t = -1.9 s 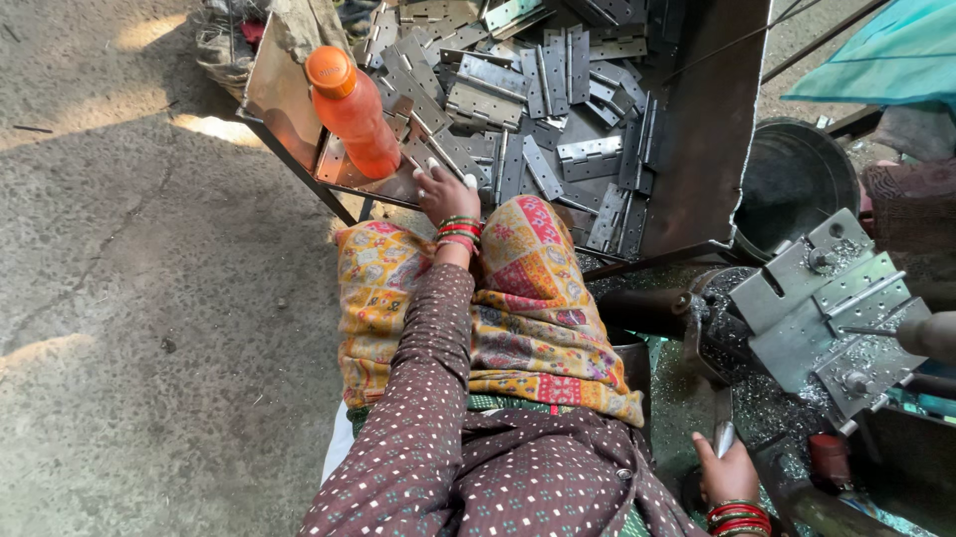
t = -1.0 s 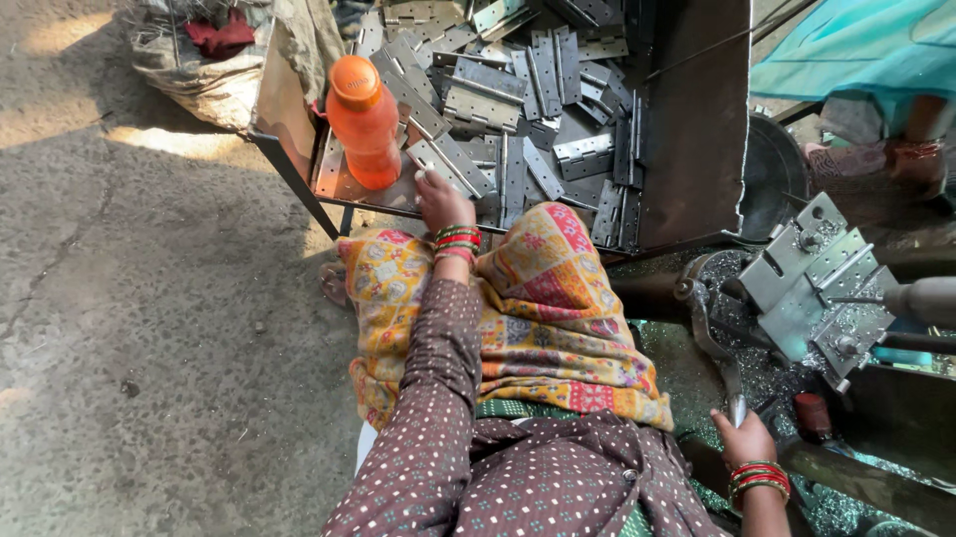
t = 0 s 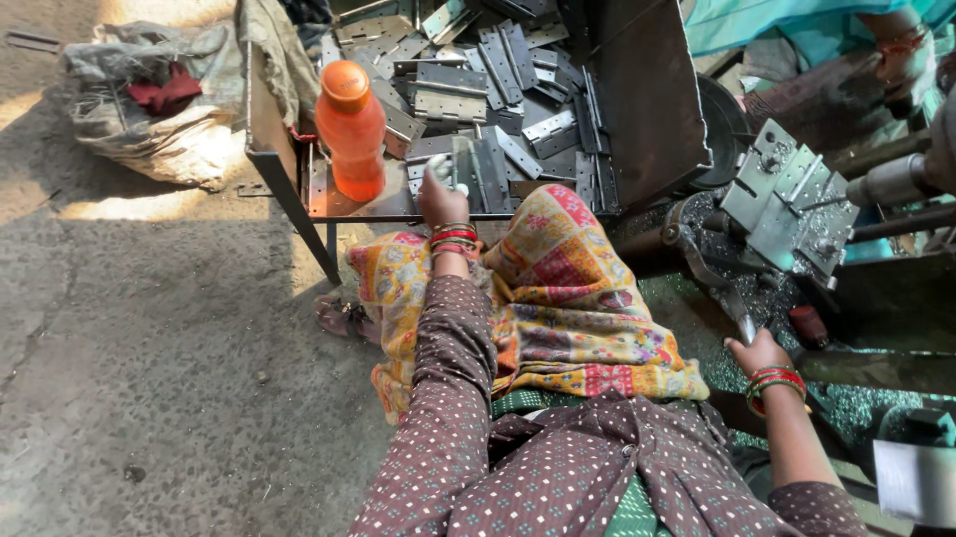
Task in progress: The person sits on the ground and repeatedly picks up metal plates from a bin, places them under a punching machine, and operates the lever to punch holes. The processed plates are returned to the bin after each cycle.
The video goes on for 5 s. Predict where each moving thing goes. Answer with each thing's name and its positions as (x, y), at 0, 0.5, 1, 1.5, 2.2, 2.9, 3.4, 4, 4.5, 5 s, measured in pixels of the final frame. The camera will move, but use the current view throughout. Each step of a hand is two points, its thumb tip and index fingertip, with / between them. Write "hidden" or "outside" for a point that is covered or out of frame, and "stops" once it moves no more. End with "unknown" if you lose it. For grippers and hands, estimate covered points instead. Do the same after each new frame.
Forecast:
steel hinge: (451, 167) (448, 178) (475, 151) (518, 141) (474, 224) (928, 360) (898, 358) (893, 359) (903, 357) (895, 357)
metal machine lever handle: (745, 325) (742, 343) (737, 347) (726, 349) (721, 353) (745, 338) stops
left hand: (450, 188)/(434, 160) (460, 194)/(450, 173) (446, 192)/(437, 171) (497, 177)/(479, 153) (449, 240)/(435, 214) (749, 364)/(770, 348) (728, 375)/(732, 347) stops
right hand: (721, 337)/(754, 338) (722, 352)/(748, 355) (719, 356)/(744, 363) (706, 361)/(729, 370) (702, 360)/(727, 370) (786, 369)/(767, 351) (793, 367)/(768, 351) (789, 368)/(769, 355) stops

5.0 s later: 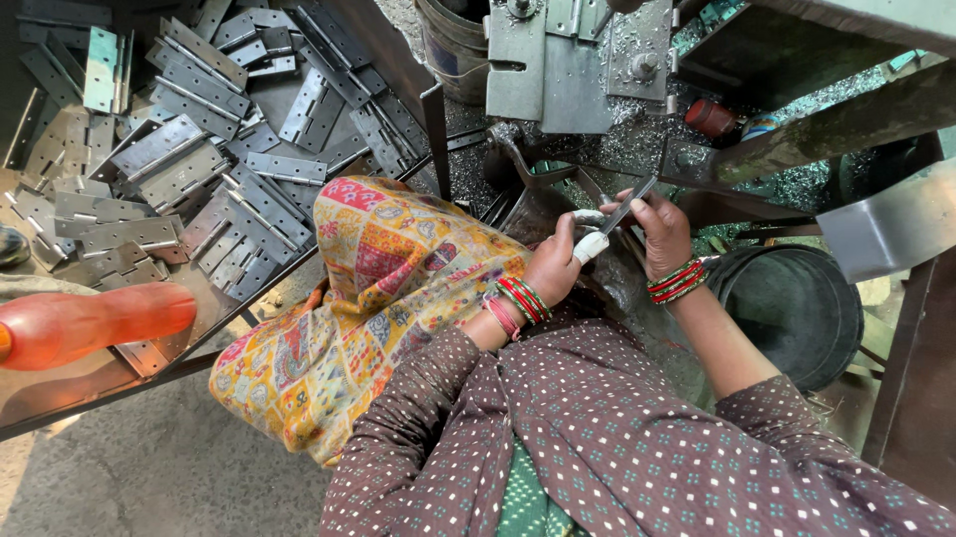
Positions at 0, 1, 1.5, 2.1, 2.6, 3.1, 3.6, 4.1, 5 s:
steel hinge: (624, 207) (221, 301) (232, 314) hidden hidden hidden outside hidden hidden
steel hinge: (269, 213) (269, 213) (269, 213) (269, 213) (269, 213) (269, 213) (269, 213) (269, 213) (229, 172)
left hand: (590, 243)/(580, 216) (285, 288)/(246, 294) (348, 274)/(324, 259) (365, 456)/(363, 461) outside outside (276, 350)/(228, 366) (230, 287)/(190, 281) (248, 185)/(171, 184)
right hand: (637, 203)/(622, 199) (568, 231)/(582, 186) (501, 248)/(496, 217) (451, 240)/(440, 220) (420, 229)/(409, 206) (398, 215)/(388, 187) (465, 193)/(463, 160) (575, 197)/(593, 169) (586, 226)/(605, 204)

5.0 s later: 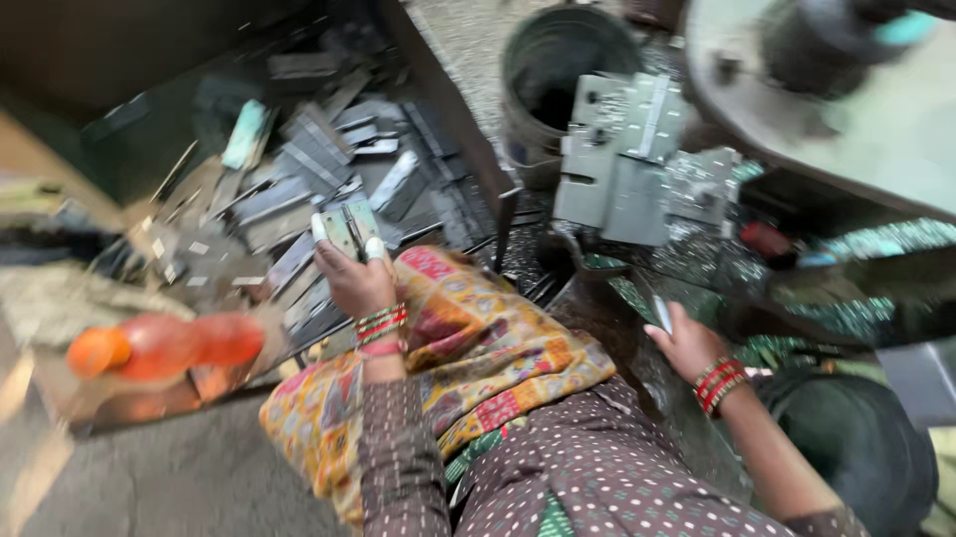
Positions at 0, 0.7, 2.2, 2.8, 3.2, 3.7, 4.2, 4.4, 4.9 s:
steel hinge: (351, 227) (655, 213) (655, 177) (658, 150) (659, 134) (623, 262) (601, 232) (606, 209) (652, 212)
metal machine lever handle: (660, 310) (661, 315) (636, 335) (647, 327) (636, 332) (659, 323) stops
left hand: (372, 243)/(316, 233) (651, 261)/(632, 233) (633, 224)/(622, 199) (629, 200)/(629, 184) (636, 184)/(633, 166) (632, 296)/(635, 276) (634, 241)/(638, 219) (601, 237)/(593, 211) (653, 250)/(632, 219)
right hand: (651, 328)/(670, 310) (648, 335)/(670, 319) (624, 351)/(646, 341) (635, 346)/(659, 338) (623, 353)/(645, 341) (639, 345)/(665, 340) (630, 349)/(657, 336) (642, 352)/(670, 338) (643, 349)/(670, 343)

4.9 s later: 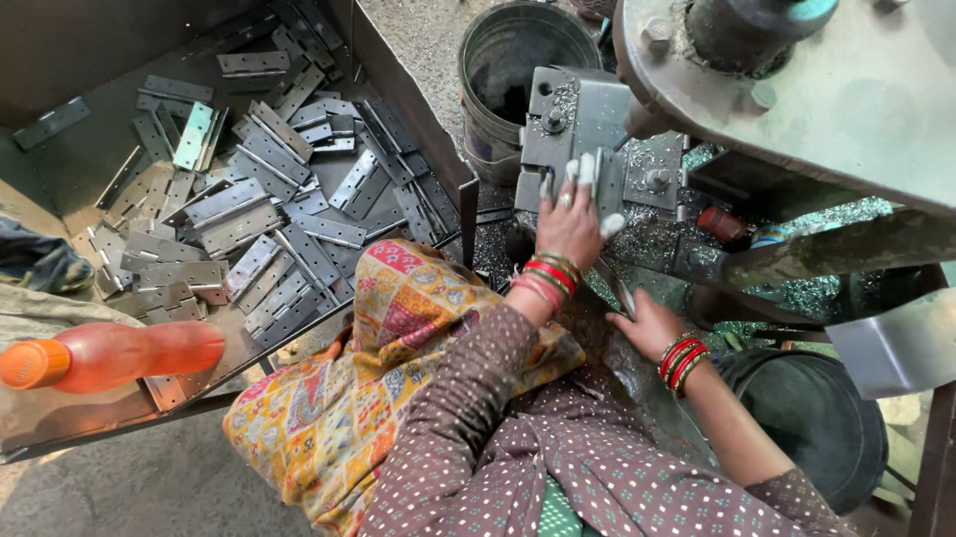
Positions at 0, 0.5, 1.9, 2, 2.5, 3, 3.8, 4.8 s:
steel hinge: (597, 179) (601, 171) (601, 132) (603, 133) (605, 132) (601, 124) (590, 123) (622, 118)
steel hinge: (281, 309) (281, 309) (281, 309) (281, 309) (281, 309) (281, 309) (281, 309) (301, 291)
metal machine lever handle: (623, 298) (609, 311) (608, 312) (610, 312) (602, 315) (600, 310) (608, 316) (646, 304)
left hand: (608, 219)/(586, 191) (596, 210)/(586, 184) (597, 180)/(590, 161) (594, 184)/(589, 169) (592, 188)/(589, 170) (594, 194)/(585, 178) (590, 185)/(583, 161) (267, 308)/(262, 311)
right hand: (609, 318)/(636, 311) (599, 329)/(619, 321) (602, 323)/(623, 319) (598, 324)/(618, 317) (592, 326)/(613, 314) (592, 323)/(612, 308) (593, 335)/(617, 331) (625, 319)/(647, 323)

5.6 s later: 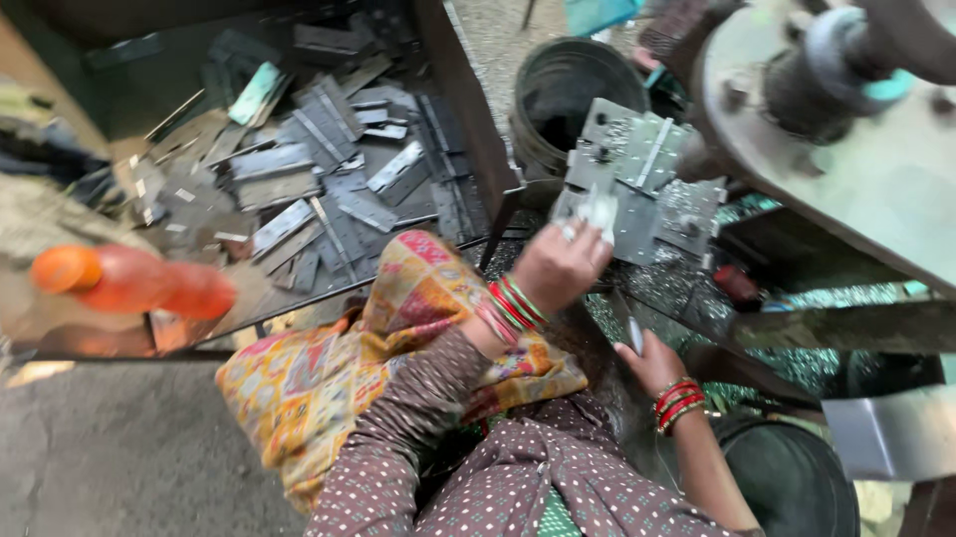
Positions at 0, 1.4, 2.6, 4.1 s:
steel hinge: (595, 213) (632, 213) (626, 202) (646, 166)
metal machine lever handle: (633, 333) (615, 344) (622, 341) (622, 346)
left hand: (593, 254)/(593, 241) (622, 262)/(615, 249) (612, 247)/(608, 222) (631, 204)/(625, 200)
right hand: (619, 344)/(642, 346) (604, 359)/(625, 352) stops

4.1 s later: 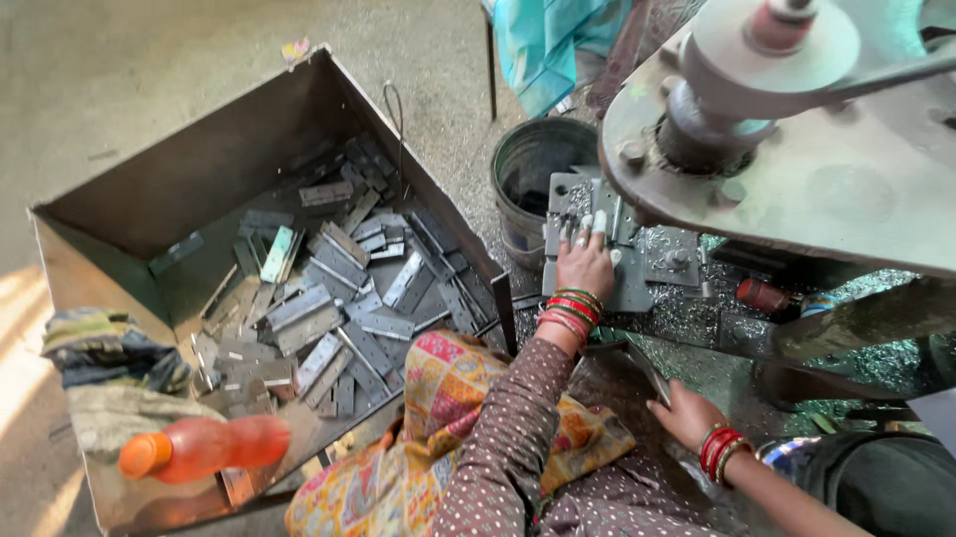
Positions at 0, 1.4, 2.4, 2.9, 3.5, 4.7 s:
steel hinge: (614, 213) (611, 279) (621, 258) (619, 258) (616, 260) (627, 220)
left hand: (604, 256)/(600, 252) (617, 291)/(610, 265) (623, 306)/(609, 291) (618, 303)/(607, 282) (618, 296)/(605, 281) (621, 274)/(618, 262)

